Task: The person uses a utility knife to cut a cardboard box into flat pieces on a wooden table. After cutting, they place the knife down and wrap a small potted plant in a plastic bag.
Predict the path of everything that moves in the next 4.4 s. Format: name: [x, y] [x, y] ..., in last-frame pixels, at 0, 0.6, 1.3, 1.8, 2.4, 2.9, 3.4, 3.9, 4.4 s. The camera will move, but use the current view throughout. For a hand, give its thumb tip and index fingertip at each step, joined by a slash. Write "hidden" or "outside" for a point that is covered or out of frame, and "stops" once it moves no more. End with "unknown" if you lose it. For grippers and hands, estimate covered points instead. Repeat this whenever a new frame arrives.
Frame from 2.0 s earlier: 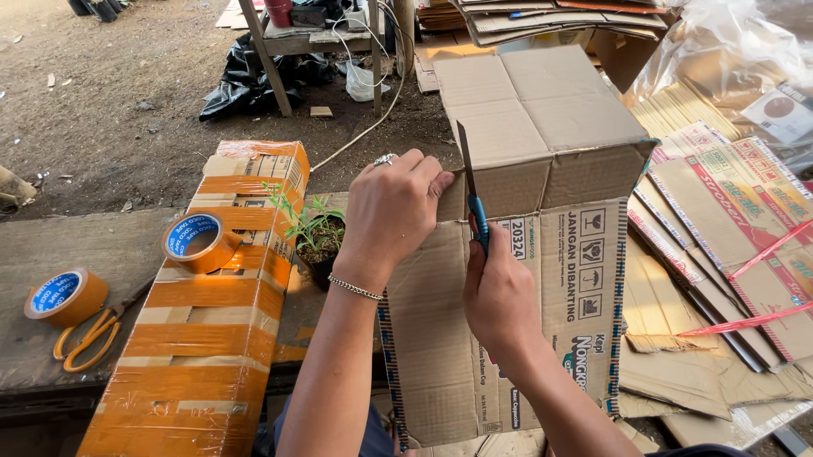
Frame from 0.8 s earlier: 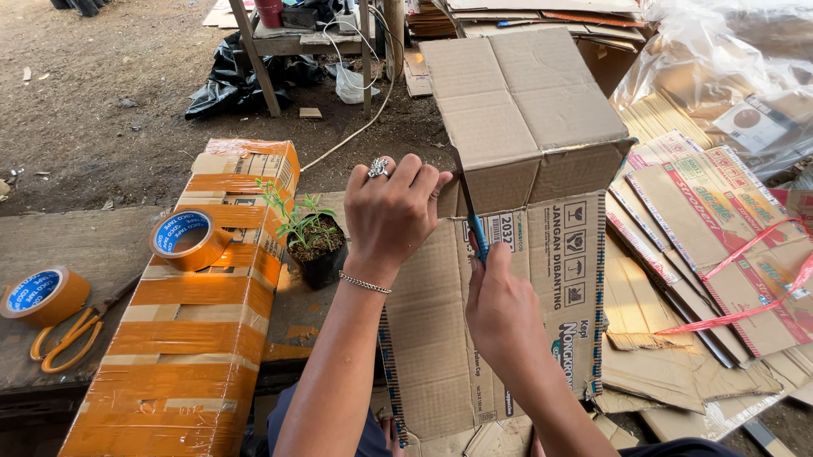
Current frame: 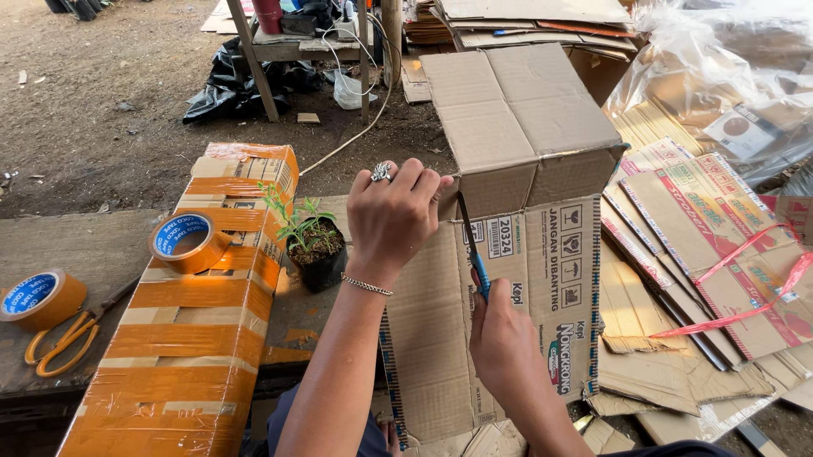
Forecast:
blue utility knife: [478, 261] [501, 257] [592, 285] [603, 363] [546, 315] [493, 268] [476, 273] [485, 309] [481, 308]
opened cardboard box: [506, 235] [505, 233] [587, 298] [582, 358] [548, 304] [521, 277] [499, 297] [511, 343] [500, 343]
left hand: [448, 174]/[425, 190] [447, 169]/[405, 144] outside/[465, 410] [515, 330]/[502, 292] [502, 247]/[482, 259] [481, 235]/[461, 243] [465, 263]/[450, 252] [476, 276]/[458, 280] [480, 283]/[454, 293]
right hand: [476, 296]/[493, 303] [501, 296]/[509, 302] [600, 328]/[607, 339] [632, 410]/[652, 430] [563, 362]/[566, 323] [500, 307]/[507, 274] [477, 302]/[482, 297] [492, 336]/[496, 311] [499, 328]/[490, 309]

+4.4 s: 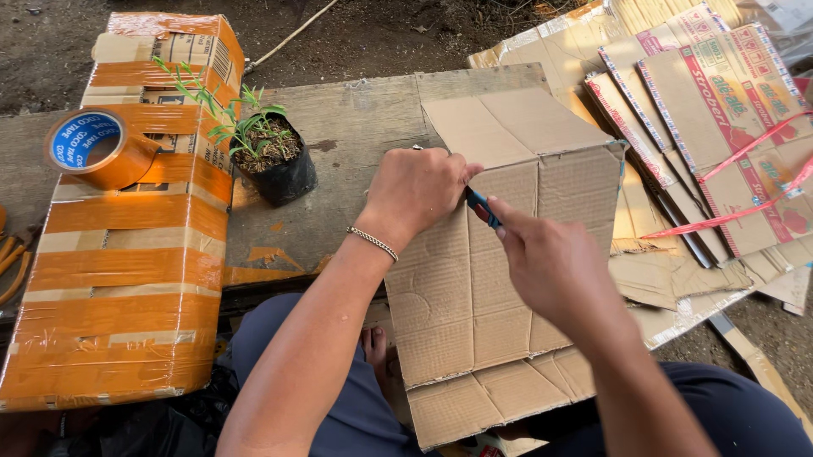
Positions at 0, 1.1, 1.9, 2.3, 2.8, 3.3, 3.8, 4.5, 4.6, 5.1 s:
blue utility knife: [479, 203] [447, 181] [461, 209] [474, 221] [464, 201] [450, 193] [450, 204] [476, 228] [479, 231] [484, 227]
opened cardboard box: [502, 248] [474, 227] [476, 242] [480, 245] [482, 240] [470, 238] [468, 244] [480, 249] stops
left hand: [478, 170]/[443, 186] [456, 153]/[422, 176] [459, 162]/[416, 184] [462, 164]/[418, 183] [469, 158]/[427, 178] [463, 160]/[418, 175] [460, 165]/[417, 177] [459, 167]/[415, 184] [461, 170]/[416, 185] [461, 178]/[418, 185]
right hand: [503, 229]/[491, 204] [476, 218]/[461, 181] [484, 261]/[476, 211] [505, 271]/[489, 228] [492, 240]/[477, 201] [478, 226]/[459, 190] [475, 249]/[467, 200] [512, 282]/[496, 232] [517, 284]/[498, 236] [517, 272]/[499, 228]

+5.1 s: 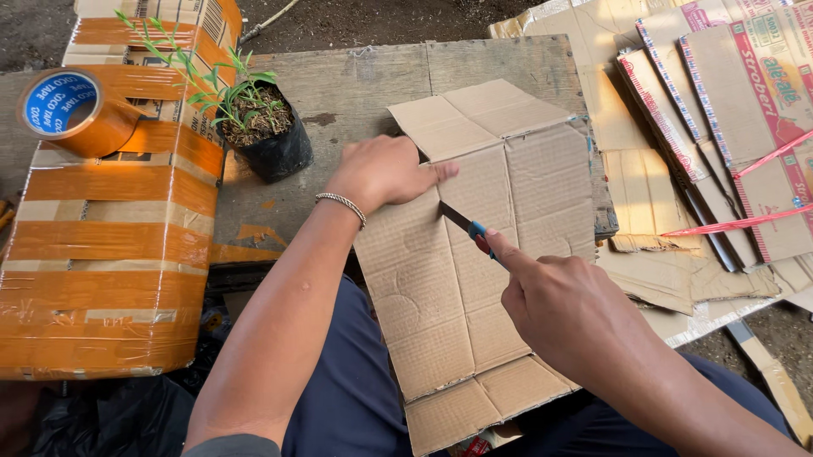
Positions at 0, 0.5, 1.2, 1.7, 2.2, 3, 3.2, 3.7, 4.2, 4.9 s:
blue utility knife: [475, 230] [480, 233] [491, 231] [442, 195] [409, 194] [430, 205] [428, 211] [430, 219] [463, 287] [468, 273]
opened cardboard box: [480, 254] [487, 248] [492, 245] [459, 230] [443, 237] [463, 249] [463, 244] [469, 212] [488, 263] [496, 281]
left hand: [457, 170]/[412, 174] [438, 182]/[431, 172] [472, 154]/[459, 155] [461, 137]/[438, 143] [457, 146]/[426, 155] [442, 131]/[439, 141] [429, 128]/[427, 134] [456, 153]/[401, 134] [472, 211]/[416, 159] [486, 227]/[441, 162]
right hand: [508, 284]/[493, 232] [518, 286]/[504, 236] [531, 282]/[514, 234] [476, 227]/[463, 198] [430, 218]/[421, 191] [456, 246]/[445, 198] [448, 254]/[446, 209] [453, 256]/[450, 219] [495, 317]/[474, 287] [503, 273]/[511, 282]

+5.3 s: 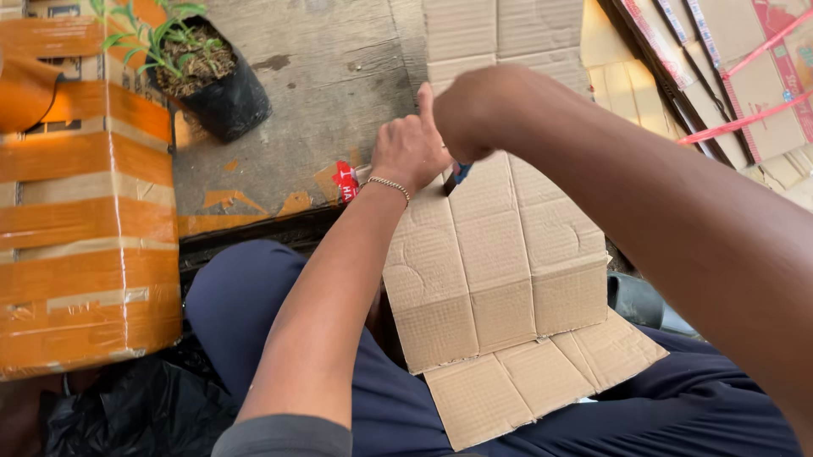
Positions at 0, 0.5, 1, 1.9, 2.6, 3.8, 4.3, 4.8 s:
blue utility knife: [457, 175] [451, 192] [449, 198] [458, 195] [459, 184] [472, 202] [471, 199] [460, 202]
opened cardboard box: [493, 209] [493, 226] [493, 226] [492, 227] [493, 219] [491, 227] stops
left hand: [460, 151]/[418, 83] [438, 141]/[418, 90] [447, 153]/[414, 84] [469, 186]/[483, 149] [476, 166]/[491, 130] [478, 174]/[490, 126] [478, 174]/[491, 125] [470, 172]/[492, 124]
right hand: [480, 154]/[487, 145] [478, 166]/[475, 153] [501, 181]/[496, 196] [495, 178]/[483, 191] [483, 170]/[482, 185] [500, 195]/[489, 202] [500, 187]/[499, 201] [493, 193]/[481, 204]

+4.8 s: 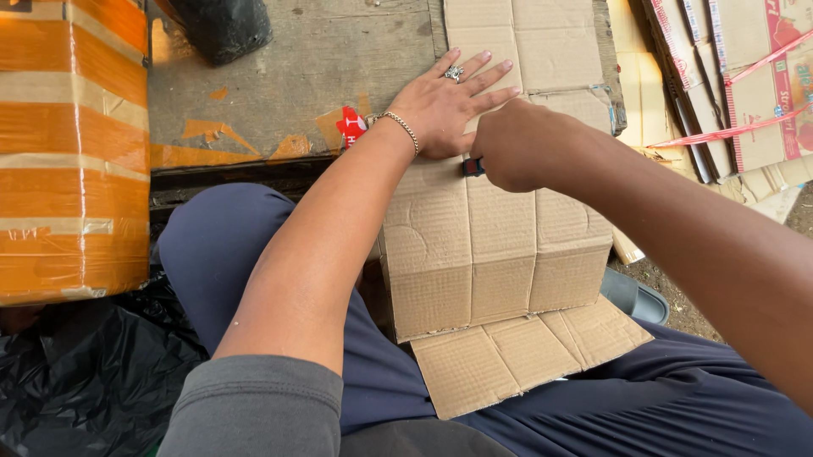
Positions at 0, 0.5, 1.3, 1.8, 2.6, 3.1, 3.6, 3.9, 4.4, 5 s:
blue utility knife: [473, 168] [482, 175] [494, 197] [503, 211] [505, 188] [479, 166] [483, 173] [486, 176] [492, 185] [505, 206]
opened cardboard box: [500, 201] [498, 200] [502, 211] [502, 196] [508, 176] [505, 200] [505, 200] [502, 197] [504, 204] [507, 192]
left hand: [485, 138]/[515, 91] [495, 146]/[516, 91] [496, 148]/[516, 92] [495, 146]/[515, 89] [499, 113]/[516, 69] [500, 103]/[516, 61] [498, 121]/[501, 101] [498, 145]/[514, 98] stops
right hand: [509, 162]/[493, 172] [513, 171]/[490, 179] [529, 203]/[502, 200] [533, 220]/[515, 213] [561, 198]/[529, 185] [509, 161]/[510, 168] [514, 165]/[491, 174] [512, 177]/[492, 179] [524, 191]/[501, 183] [549, 222]/[515, 202]

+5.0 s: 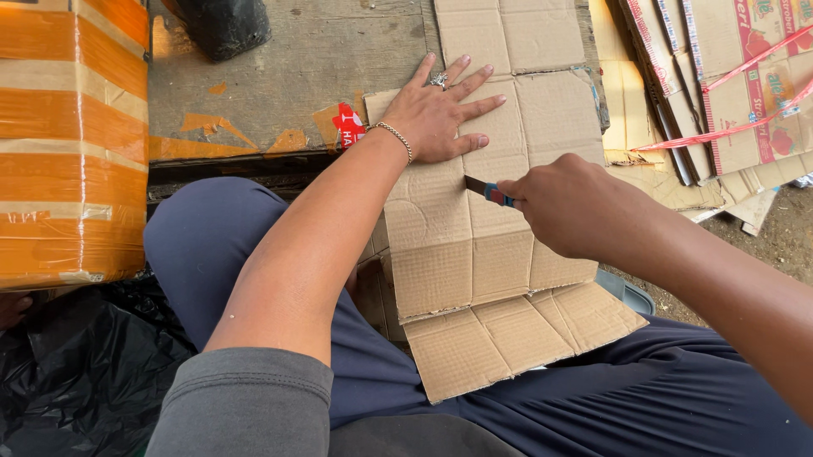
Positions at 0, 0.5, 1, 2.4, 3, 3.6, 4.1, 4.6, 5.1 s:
blue utility knife: [493, 193] [490, 193] [471, 186] [494, 215] [472, 203] [488, 221] [499, 241] [502, 247] [508, 171]
opened cardboard box: [495, 184] [492, 177] [490, 185] [496, 191] [494, 176] [498, 191] [500, 197] [499, 196] [502, 152]
left hand: [487, 140]/[502, 99] [490, 143]/[506, 97] [492, 144]/[507, 98] [493, 167]/[507, 99] [492, 166]/[508, 97] [491, 172]/[507, 99] [490, 173]/[505, 101] [492, 166]/[505, 98] [494, 116]/[517, 50]
right hand: [534, 207]/[502, 190] [542, 206]/[509, 195] [503, 191]/[495, 195] [538, 231]/[506, 209] [503, 212]/[498, 215] [530, 235]/[492, 218] [549, 265]/[506, 237] [556, 275]/[514, 237] [537, 161]/[518, 168]

